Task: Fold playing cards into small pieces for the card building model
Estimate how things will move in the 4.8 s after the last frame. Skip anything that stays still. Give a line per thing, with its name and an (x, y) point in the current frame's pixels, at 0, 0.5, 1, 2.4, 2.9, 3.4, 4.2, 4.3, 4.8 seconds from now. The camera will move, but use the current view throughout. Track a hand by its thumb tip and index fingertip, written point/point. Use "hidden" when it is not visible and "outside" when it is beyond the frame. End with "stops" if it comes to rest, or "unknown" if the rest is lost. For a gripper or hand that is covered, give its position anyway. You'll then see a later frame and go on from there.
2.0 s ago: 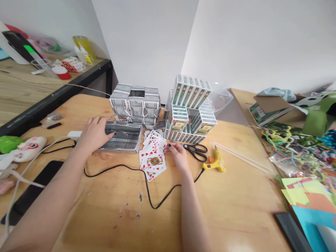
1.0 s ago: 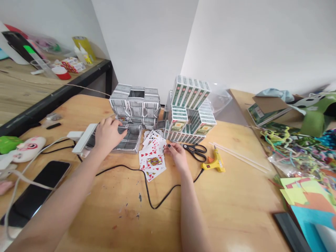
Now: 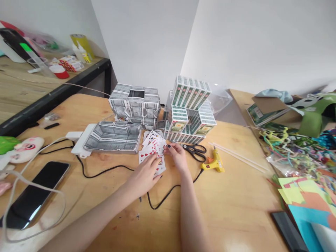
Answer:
red face playing card: (156, 162) (147, 161) (148, 161) (141, 151) (161, 143) (161, 146) stops
left hand: (157, 172)/(161, 160) (157, 170)/(162, 162) (155, 170)/(162, 165) (140, 160)/(142, 155) (154, 148)/(155, 142) (155, 149)/(154, 149) (156, 145)/(157, 145) stops
right hand: (169, 146)/(169, 147) (169, 145)/(168, 147) (168, 145)/(168, 145) (153, 160)/(157, 150) (164, 150)/(167, 143) (168, 147)/(169, 144) (167, 146)/(165, 147) stops

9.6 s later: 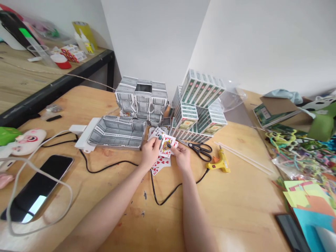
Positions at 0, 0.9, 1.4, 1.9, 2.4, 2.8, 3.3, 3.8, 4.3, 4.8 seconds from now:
left hand: (160, 140)/(161, 147) (161, 144)/(161, 146) (160, 144)/(160, 143) (161, 145)/(161, 149) (163, 148)/(163, 150) (169, 152)/(167, 158) (162, 147)/(162, 150) (166, 150)/(166, 153) (164, 148)/(164, 150) (165, 146)/(164, 149)

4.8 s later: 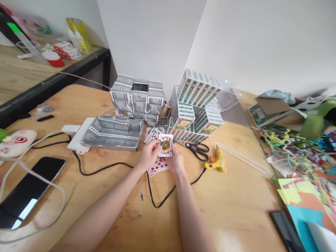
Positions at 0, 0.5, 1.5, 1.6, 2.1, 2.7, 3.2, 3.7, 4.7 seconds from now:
red face playing card: (165, 146) (164, 148) (160, 148) (160, 149) (161, 148) (163, 150) (165, 151) (162, 154) (159, 149)
left hand: (162, 146)/(160, 150) (160, 146)/(159, 149) (157, 141)/(155, 145) (156, 141)/(154, 144) (156, 140)/(157, 142) (159, 143)/(161, 143) (159, 145)/(164, 145) (158, 147)/(163, 149) (159, 141)/(158, 145)

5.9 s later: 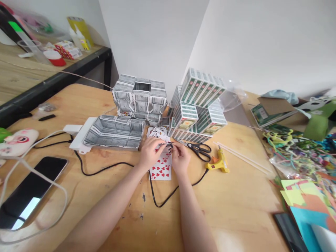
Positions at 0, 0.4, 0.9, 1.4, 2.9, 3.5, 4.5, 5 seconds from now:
red face playing card: (168, 146) (169, 146) (169, 140) (167, 144) (165, 147) stops
left hand: (165, 146)/(165, 145) (165, 149)/(168, 147) (164, 144)/(161, 135) (165, 146)/(165, 145) (161, 143)/(163, 142) stops
right hand: (174, 147)/(172, 146) (176, 147)/(174, 147) (177, 144)/(177, 146) (174, 146)/(173, 139) (172, 145)/(173, 147) (172, 146)/(171, 145) stops

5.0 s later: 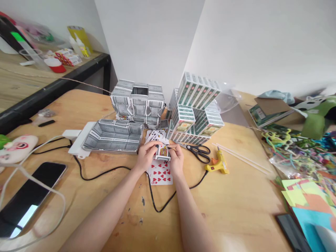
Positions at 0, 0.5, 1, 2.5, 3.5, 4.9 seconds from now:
left hand: (157, 147)/(162, 147) (159, 146)/(161, 142) (159, 146)/(162, 143) (160, 149)/(161, 150) (163, 150)/(165, 150) (163, 151)/(165, 150)

